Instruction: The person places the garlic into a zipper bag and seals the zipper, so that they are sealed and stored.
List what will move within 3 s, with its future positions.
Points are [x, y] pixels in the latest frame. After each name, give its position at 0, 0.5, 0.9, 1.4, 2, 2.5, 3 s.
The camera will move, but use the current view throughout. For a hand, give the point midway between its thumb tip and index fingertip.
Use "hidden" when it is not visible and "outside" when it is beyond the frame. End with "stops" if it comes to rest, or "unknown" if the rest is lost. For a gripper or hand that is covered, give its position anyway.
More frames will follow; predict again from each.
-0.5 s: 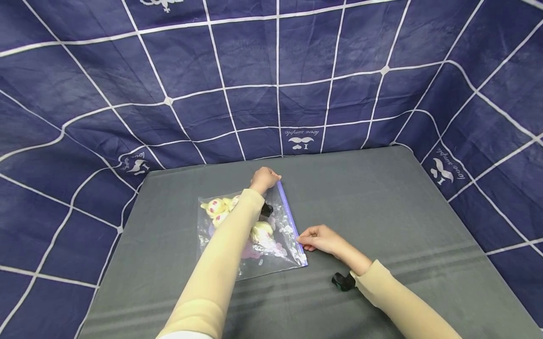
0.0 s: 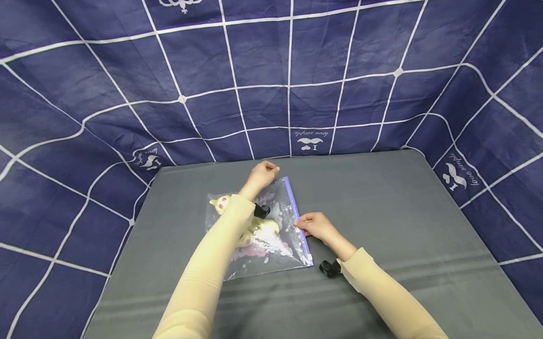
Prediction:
clear zipper bag of garlic with purple zip strip: [257, 228] [253, 229] [254, 230] [262, 225] [290, 215] [297, 213] [295, 214]
left hand: [273, 168] [198, 207] [199, 236] [210, 230] [239, 216] [246, 213] [242, 211]
right hand: [294, 226] [293, 227] [295, 228] [305, 224] [333, 216] [340, 214] [342, 210]

